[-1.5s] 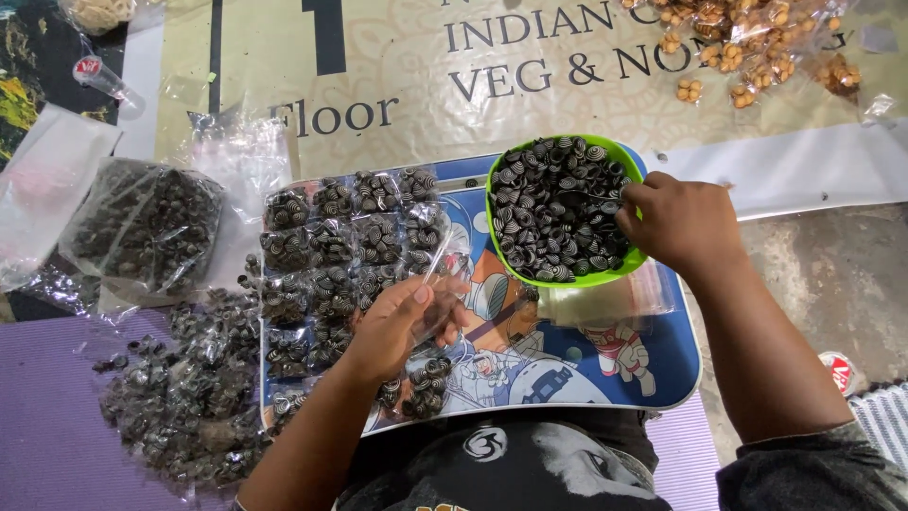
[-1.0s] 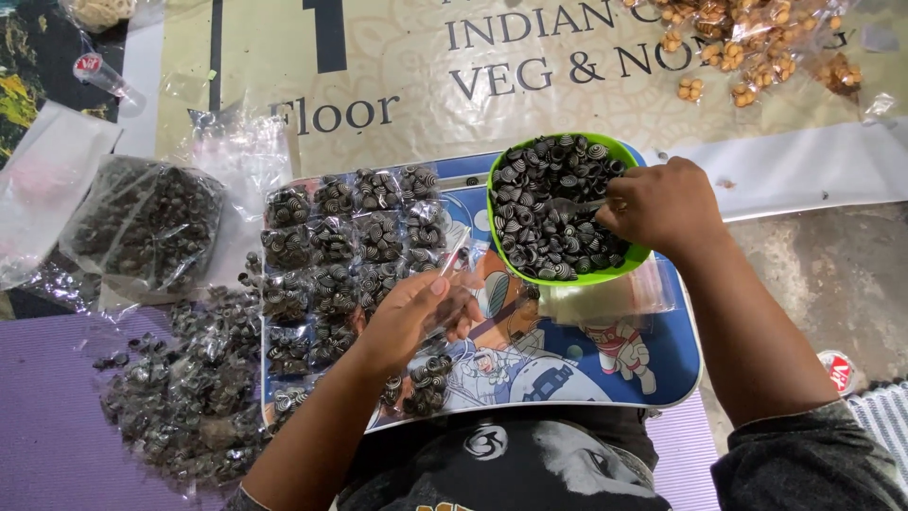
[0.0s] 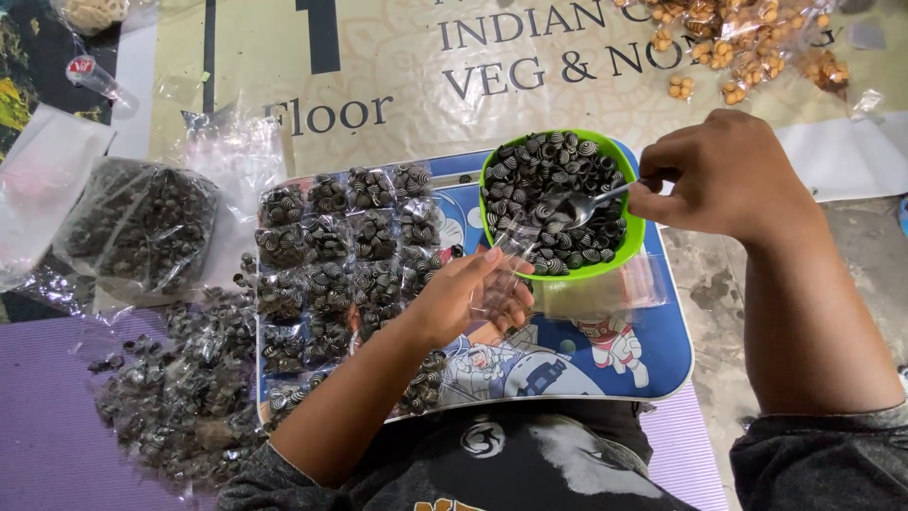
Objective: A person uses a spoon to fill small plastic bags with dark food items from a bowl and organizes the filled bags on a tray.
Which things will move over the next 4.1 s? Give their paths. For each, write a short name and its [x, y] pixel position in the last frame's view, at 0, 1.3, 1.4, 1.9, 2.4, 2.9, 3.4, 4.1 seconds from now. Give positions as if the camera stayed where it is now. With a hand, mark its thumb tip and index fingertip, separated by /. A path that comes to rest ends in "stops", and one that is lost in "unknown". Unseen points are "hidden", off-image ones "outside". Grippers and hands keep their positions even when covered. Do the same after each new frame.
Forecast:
metal spoon: [610, 196] [583, 192] [619, 161] [603, 166] [594, 191] [580, 186] [588, 198] [560, 235]
small clear plastic bag: [501, 278] [504, 280] [501, 279] [482, 296] [476, 296] [480, 296] [483, 294] [499, 299]
left hand: [492, 249]/[529, 268] [492, 251]/[539, 242] [493, 260]/[532, 246] [468, 284]/[509, 266] [461, 278]/[506, 270] [463, 274]/[508, 270] [463, 270]/[512, 268] [478, 273]/[532, 277]
right hand: [639, 187]/[652, 182] [625, 163]/[656, 171] [665, 132]/[695, 142] [629, 150]/[640, 152] [607, 186]/[626, 176] [600, 180]/[612, 181] [607, 194]/[628, 185] [589, 195]/[616, 225]

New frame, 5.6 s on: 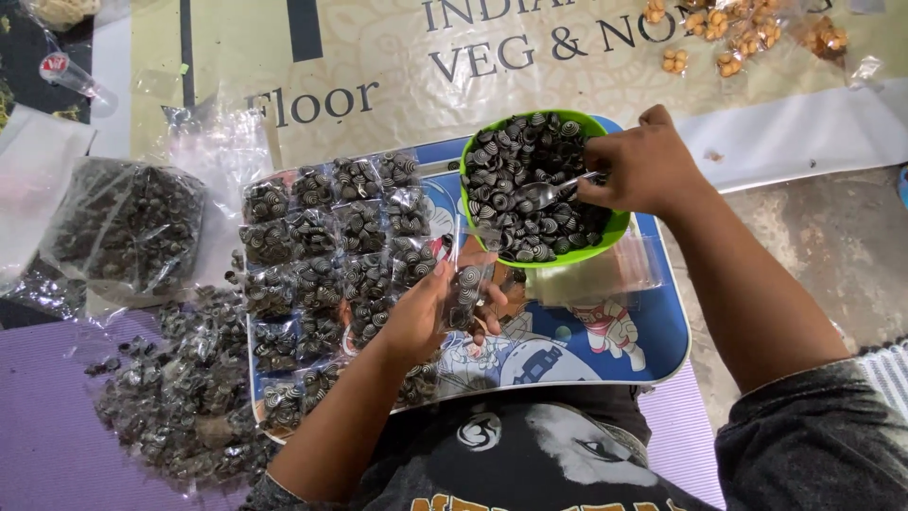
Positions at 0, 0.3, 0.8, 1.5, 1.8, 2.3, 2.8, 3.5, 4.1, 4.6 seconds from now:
metal spoon: [567, 183] [589, 173] [550, 210] [519, 230] [546, 227] [589, 194] [588, 180] [579, 160] [591, 162] [602, 161]
small clear plastic bag: [470, 281] [471, 282] [479, 283] [484, 281] [492, 279] [460, 284] [457, 289] stops
left hand: [440, 259]/[495, 257] [441, 259]/[496, 258] [455, 263]/[508, 272] [473, 271]/[517, 257] [487, 297]/[522, 258] [428, 247]/[493, 250] [435, 269]/[480, 261] [443, 272]/[481, 263] [440, 271]/[480, 258] [435, 272]/[479, 265]
right hand: [579, 181]/[602, 169] [609, 168]/[626, 162] [577, 191]/[606, 190] [542, 211]/[574, 221] [588, 184]/[612, 198] [605, 191]/[632, 178] [606, 177]/[634, 174] [611, 148]/[619, 156] [618, 157]/[632, 156] [619, 163]/[647, 160]

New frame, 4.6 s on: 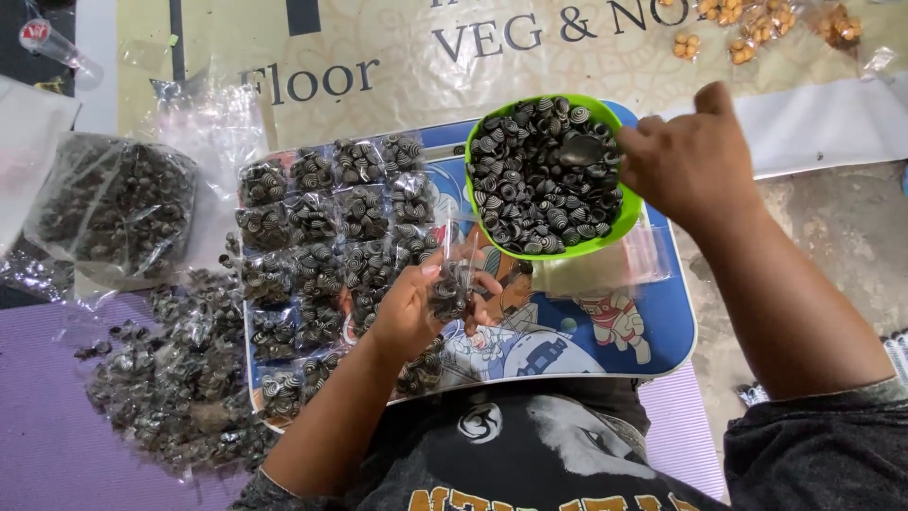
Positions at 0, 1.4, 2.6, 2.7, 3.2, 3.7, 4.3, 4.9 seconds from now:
metal spoon: [607, 150] [595, 152] [588, 148] [590, 146] [590, 149] [604, 162] [525, 234] [529, 254]
small clear plastic bag: [454, 280] [461, 273] [461, 275] [459, 275] [458, 274] [477, 262] [481, 272] [480, 301]
left hand: [436, 263]/[482, 256] [447, 254]/[478, 234] [442, 261]/[485, 238] [441, 264]/[484, 241] [438, 262]/[482, 240] [461, 257]/[505, 239] [474, 282]/[504, 231] [476, 291]/[500, 266]
right hand: [625, 153]/[653, 150] [620, 141]/[630, 140] [608, 140]/[625, 133] [612, 131]/[626, 129] [596, 144]/[616, 138] [622, 158]/[647, 155] [546, 214]/[565, 206] [558, 223]/[565, 225]

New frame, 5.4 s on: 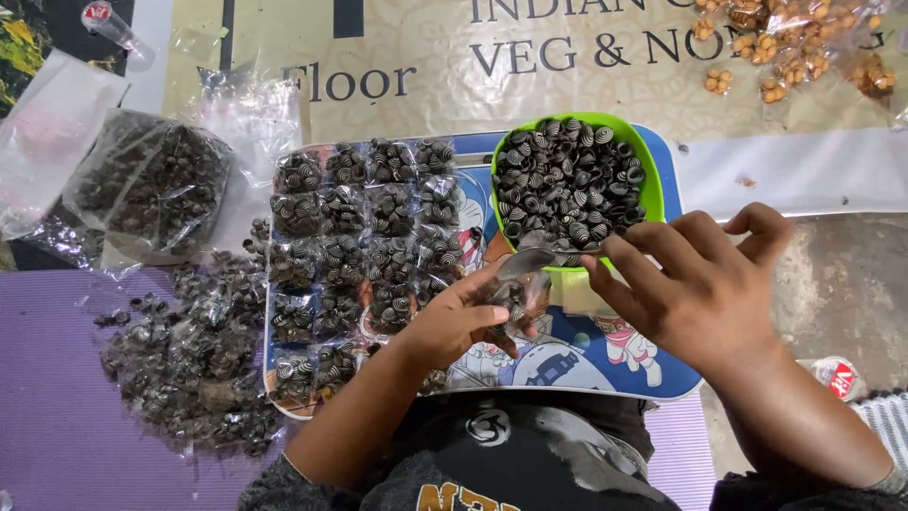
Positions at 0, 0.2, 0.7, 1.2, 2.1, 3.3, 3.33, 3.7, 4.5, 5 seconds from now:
metal spoon: [570, 255] [572, 260] [578, 282] [679, 140] [566, 129] [568, 171] [564, 176] [617, 173] [571, 194] [658, 162]
small clear plastic bag: [514, 297] [514, 294] [523, 296] [496, 278] [501, 281] [503, 287] [503, 288] [508, 294] stops
left hand: [502, 317]/[528, 264] [509, 325]/[530, 294] [514, 327]/[534, 289] [503, 308]/[512, 285] [509, 306]/[516, 285] [510, 318]/[520, 295] [511, 316]/[522, 293] [516, 318]/[530, 289] [515, 324]/[527, 300] [518, 323]/[530, 302]
right hand: [594, 238]/[617, 239] [604, 250]/[617, 245] [596, 263]/[612, 263] [709, 120]/[731, 134] [583, 127]/[590, 124] [592, 162]/[598, 158] [586, 168]/[595, 164] [632, 165]/[648, 163] [593, 197]/[599, 188] [680, 158]/[694, 153]

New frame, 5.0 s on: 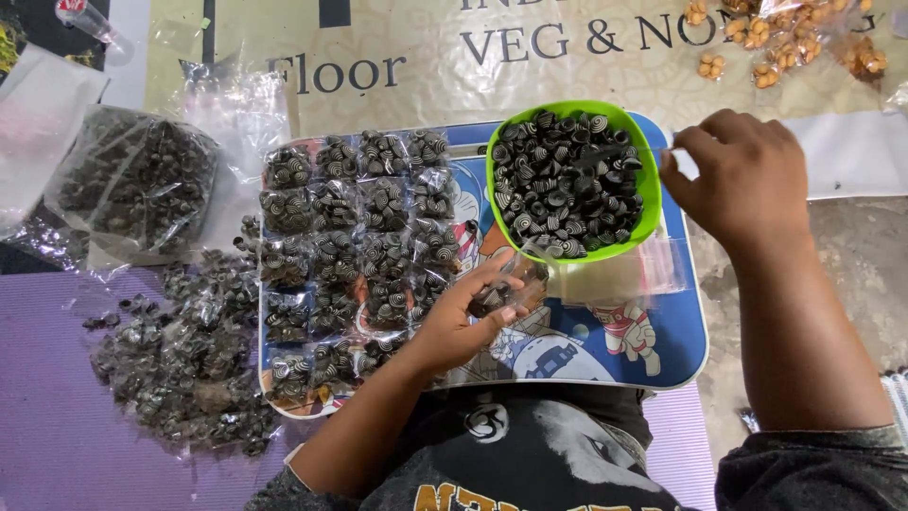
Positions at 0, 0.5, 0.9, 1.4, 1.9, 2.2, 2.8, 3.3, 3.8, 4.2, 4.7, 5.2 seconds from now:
metal spoon: [650, 150] [610, 169] [610, 160] [623, 167] [565, 208] [637, 162] [602, 181] [605, 171] [640, 151] [575, 198] [637, 177] [604, 201]
small clear plastic bag: [504, 288] [506, 283] [487, 281] [489, 278] [499, 268] [482, 274] [455, 266] [456, 273] [501, 260] [513, 251] [483, 255] [463, 277]
left hand: [513, 316]/[524, 295] [510, 312]/[519, 284] [499, 302]/[505, 270] [500, 298]/[506, 265] [510, 294]/[516, 269] [495, 298]/[496, 259] [469, 292]/[465, 254] [472, 297]/[472, 266] [516, 284]/[516, 251] [529, 281]/[531, 252] [507, 282]/[495, 240] [489, 306]/[482, 266]
right hand: [672, 145]/[686, 140] [628, 157]/[651, 160] [629, 162]/[654, 157] [653, 166]/[679, 160] [588, 185]/[621, 197] [668, 142]/[702, 148] [620, 169]/[646, 174] [618, 169]/[645, 163] [654, 140]/[690, 143] [599, 169]/[637, 190] [653, 163]/[687, 174] [636, 196]/[665, 186]

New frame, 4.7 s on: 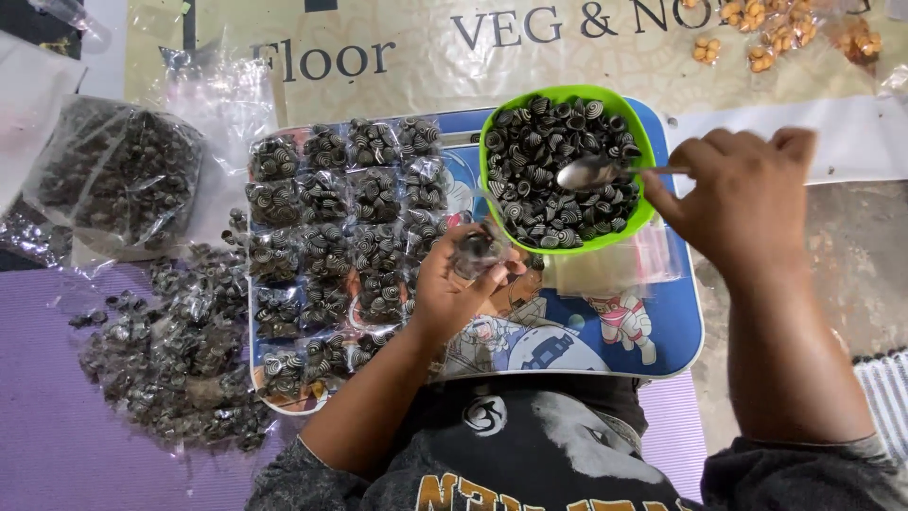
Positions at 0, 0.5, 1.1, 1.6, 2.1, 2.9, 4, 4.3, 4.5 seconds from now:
metal spoon: [633, 170] [600, 195] [601, 206] stops
small clear plastic bag: [478, 251] [458, 274] [499, 285] [498, 288] [497, 280] [493, 297] [502, 315] [499, 332] [499, 341]
left hand: [503, 278]/[490, 236] [484, 302]/[476, 262] [496, 295]/[516, 289] [484, 283]/[503, 269] [481, 283]/[489, 262] [472, 281]/[476, 273] [494, 300]/[499, 293] [487, 309]/[495, 301] [482, 309]/[491, 303]
right hand: [649, 156]/[683, 168] [632, 190]/[661, 179] [521, 291]/[512, 260] [511, 276]/[511, 260] [517, 277]/[516, 274] [525, 287]/[520, 287] [526, 304]/[508, 298] stops

